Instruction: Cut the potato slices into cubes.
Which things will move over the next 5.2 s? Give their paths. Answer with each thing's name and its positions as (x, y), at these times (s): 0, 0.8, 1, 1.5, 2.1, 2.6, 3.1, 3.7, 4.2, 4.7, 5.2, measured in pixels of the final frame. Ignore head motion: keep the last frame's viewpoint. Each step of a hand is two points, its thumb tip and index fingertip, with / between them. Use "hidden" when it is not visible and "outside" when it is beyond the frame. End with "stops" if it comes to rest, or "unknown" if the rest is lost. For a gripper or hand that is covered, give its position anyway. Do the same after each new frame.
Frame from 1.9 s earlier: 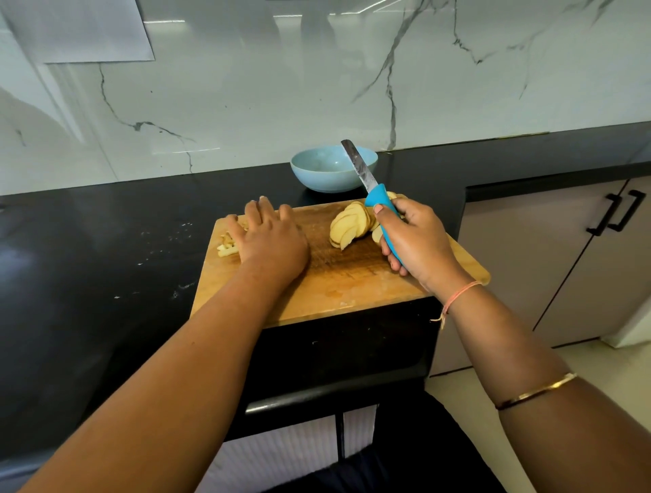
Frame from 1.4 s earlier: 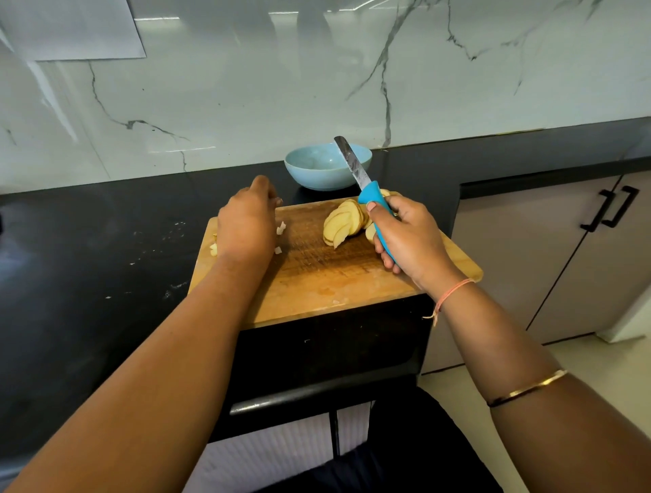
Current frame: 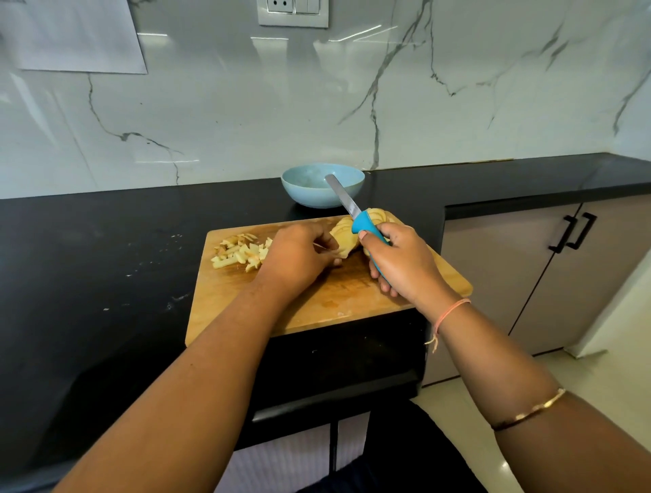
blue-handled knife: (360, 220) (361, 249) (355, 255) (336, 271) (338, 274) (348, 280) (326, 274) (365, 247) (380, 217) stops
small potato slice: (340, 252) (339, 263) (314, 258) (313, 258) (311, 259) (311, 259) hidden hidden hidden hidden hidden
pile of diced potato: (242, 252) (242, 252) (242, 252) (242, 252) (242, 252) (242, 252) (242, 252) (242, 252) (230, 258) stops
left hand: (341, 253)/(338, 248) (335, 262)/(323, 268) (309, 257)/(300, 258) (303, 251)/(299, 256) (296, 251)/(294, 261) (294, 249)/(294, 258) (296, 251)/(278, 229) (315, 250)/(315, 254) (282, 241)/(277, 236) (335, 233)/(316, 229) (349, 247)/(333, 248)
right hand: (363, 226)/(361, 235) (358, 258)/(363, 253) (352, 264)/(355, 256) (334, 284)/(334, 264) (333, 285)/(336, 259) (347, 291)/(344, 283) (323, 290)/(324, 277) (368, 254)/(363, 252) (379, 227)/(379, 237) stops

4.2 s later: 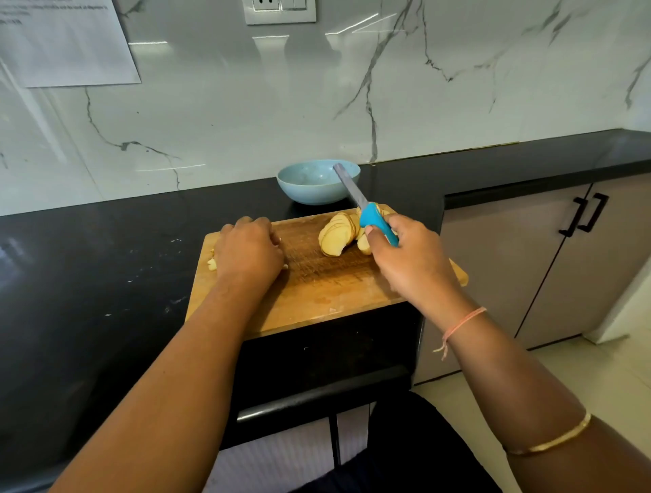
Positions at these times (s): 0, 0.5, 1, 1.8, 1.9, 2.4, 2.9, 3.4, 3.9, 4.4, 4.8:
blue-handled knife: (368, 210) (366, 211) (368, 211) (336, 248) (333, 251) (319, 248) (318, 251) (318, 244) (319, 260) (343, 250) (337, 249)
thin potato slice: (334, 240) (334, 240) (335, 236) (298, 250) (298, 248) (294, 242) (294, 243) (295, 242) (291, 242) (297, 241) (298, 239)
left hand: (276, 240)/(271, 235) (327, 229)/(308, 226) (343, 243)/(326, 244) (297, 248)/(288, 249) (300, 252)/(293, 243) (295, 244)/(286, 236) (289, 243)/(283, 242) (285, 246)/(278, 237) (283, 243)/(276, 238) (310, 231)/(275, 232) (294, 238)/(279, 229)
right hand: (368, 220)/(370, 231) (368, 220)/(366, 224) (370, 219)/(368, 228) (335, 250)/(333, 239) (331, 254)/(329, 242) (320, 252)/(322, 249) (323, 262)/(321, 254) (321, 254)/(322, 252) (323, 273)/(319, 259) (345, 254)/(340, 246) (336, 255)/(335, 247)

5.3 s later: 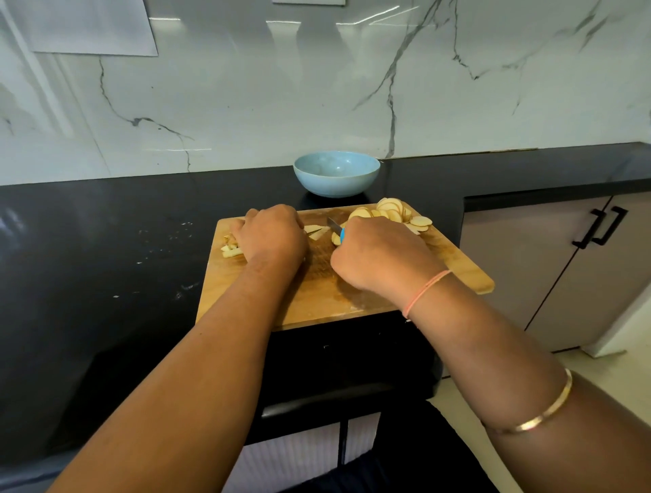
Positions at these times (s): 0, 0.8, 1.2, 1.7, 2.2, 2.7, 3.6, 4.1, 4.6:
blue-handled knife: (340, 232) (336, 232) (345, 253) (326, 233) (332, 230) (344, 260) (342, 249) (324, 251) (340, 216)
pile of diced potato: (231, 246) (231, 246) (231, 246) (231, 246) (231, 246) (231, 246) (231, 246) (231, 246) (284, 233)
left hand: (294, 226)/(295, 222) (306, 224)/(300, 223) (307, 223)/(301, 230) (302, 228)/(294, 209) (297, 228)/(292, 210) (294, 227)/(292, 211) (276, 226)/(292, 213) (277, 214)/(289, 198) (311, 242)/(271, 209)
right hand: (338, 243)/(343, 245) (337, 242)/(343, 245) (345, 268)/(340, 266) (330, 243)/(331, 245) (337, 238)/(332, 230) (345, 273)/(338, 253) (338, 261)/(341, 243) (322, 263)/(326, 251) (341, 224)/(342, 208)

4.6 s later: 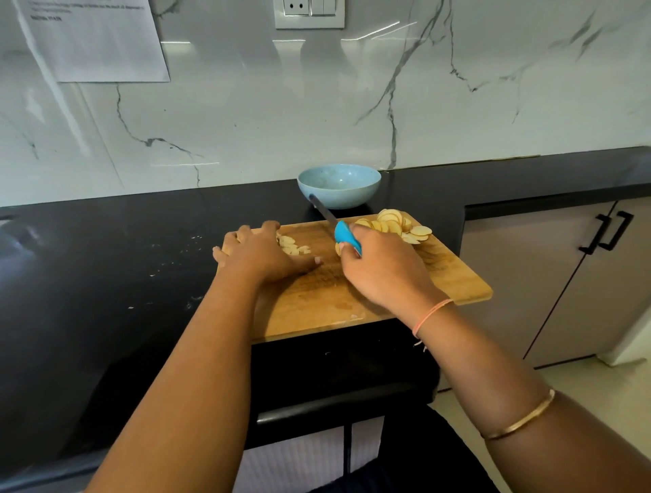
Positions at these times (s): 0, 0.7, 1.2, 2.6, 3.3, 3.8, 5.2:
blue-handled knife: (340, 228) (358, 220) (361, 217) (378, 212) (361, 243) (352, 264) (352, 272)
round potato slice: (351, 246) (351, 246) (351, 246) (353, 252) (329, 260) stops
pile of diced potato: (287, 245) hidden hidden (260, 249) stops
left hand: (314, 253)/(275, 222) (291, 232)/(280, 229) (306, 226)/(278, 227) (350, 241)/(349, 246) (317, 244)/(318, 232) (332, 264)/(319, 235) (321, 260)/(298, 217)
right hand: (340, 235)/(342, 220) (359, 230)/(356, 234) (363, 228)/(358, 230) (380, 218)/(372, 224) (365, 251)/(356, 228) (362, 276)/(353, 260) (366, 288)/(354, 267)

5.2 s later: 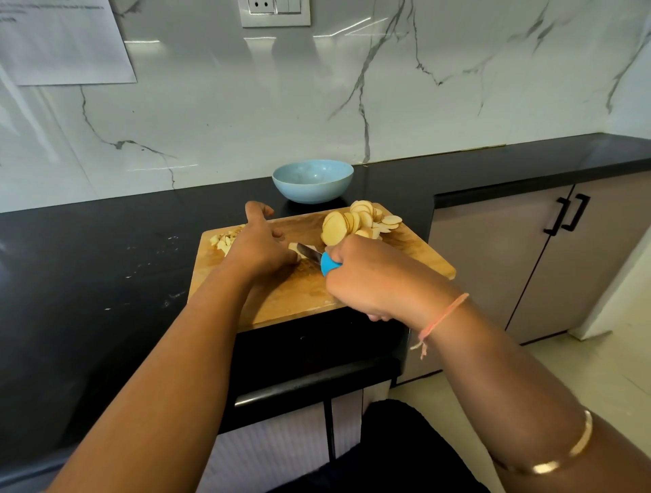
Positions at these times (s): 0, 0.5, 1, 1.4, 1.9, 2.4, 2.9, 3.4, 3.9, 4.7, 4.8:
blue-handled knife: (323, 260) (351, 245) (344, 249) (326, 250) (344, 269) (318, 256) (333, 257) (317, 268) (343, 260) (321, 270) (330, 270)
left hand: (297, 253)/(273, 212) (313, 244)/(284, 210) (309, 256)/(293, 205) (307, 253)/(285, 215) (305, 250)/(289, 223) (302, 252)/(285, 227) (295, 252)/(280, 228) (289, 247)/(276, 226) (284, 244)/(272, 223) (282, 241)/(269, 219) (281, 238)/(271, 217)
right hand: (337, 274)/(326, 256) (354, 255)/(345, 236) (348, 254)/(339, 226) (330, 260)/(324, 239) (349, 281)/(337, 254) (319, 268)/(314, 251) (334, 267)/(326, 242) (318, 281)/(317, 258) (342, 267)/(336, 231) (329, 282)/(318, 266) (339, 281)/(327, 266)

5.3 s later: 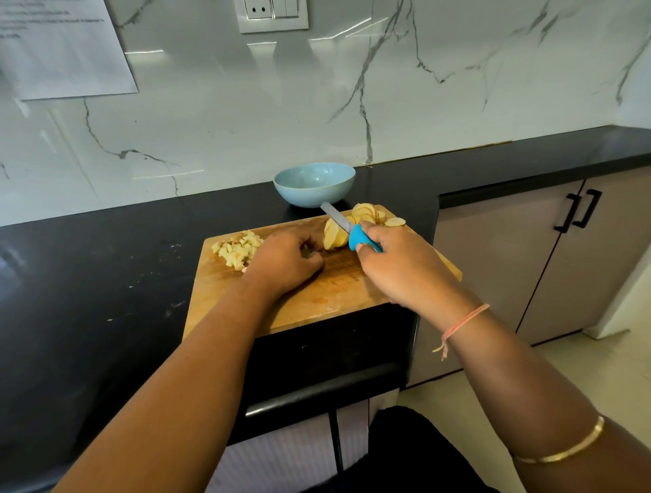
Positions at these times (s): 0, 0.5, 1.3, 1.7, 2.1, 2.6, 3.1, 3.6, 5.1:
blue-handled knife: (353, 231) (356, 225) (363, 226) (364, 227) (366, 226) (368, 223) (367, 223) (335, 252) (325, 265)
oval potato slice: (333, 234) (333, 234) (333, 234) (333, 234) (333, 234) (337, 231) (328, 238) (300, 250) (297, 252)
pile of diced potato: (238, 250) (218, 248) (218, 247) (223, 248) (228, 248) (233, 249) stops
left hand: (320, 252)/(323, 247) (289, 259)/(286, 261) (284, 256)/(288, 260) (288, 260)/(284, 255) (269, 251)/(273, 251) (348, 242)/(327, 230) (347, 253)/(323, 228) (306, 258)/(297, 239) (291, 252)/(275, 227)
right hand: (359, 237)/(353, 210) (359, 234)/(358, 206) (369, 233)/(367, 214) (371, 233)/(367, 218) (373, 231)/(367, 219) (375, 230)/(367, 225) (373, 230)/(365, 224) (338, 255)/(333, 234) (334, 277)/(324, 262)

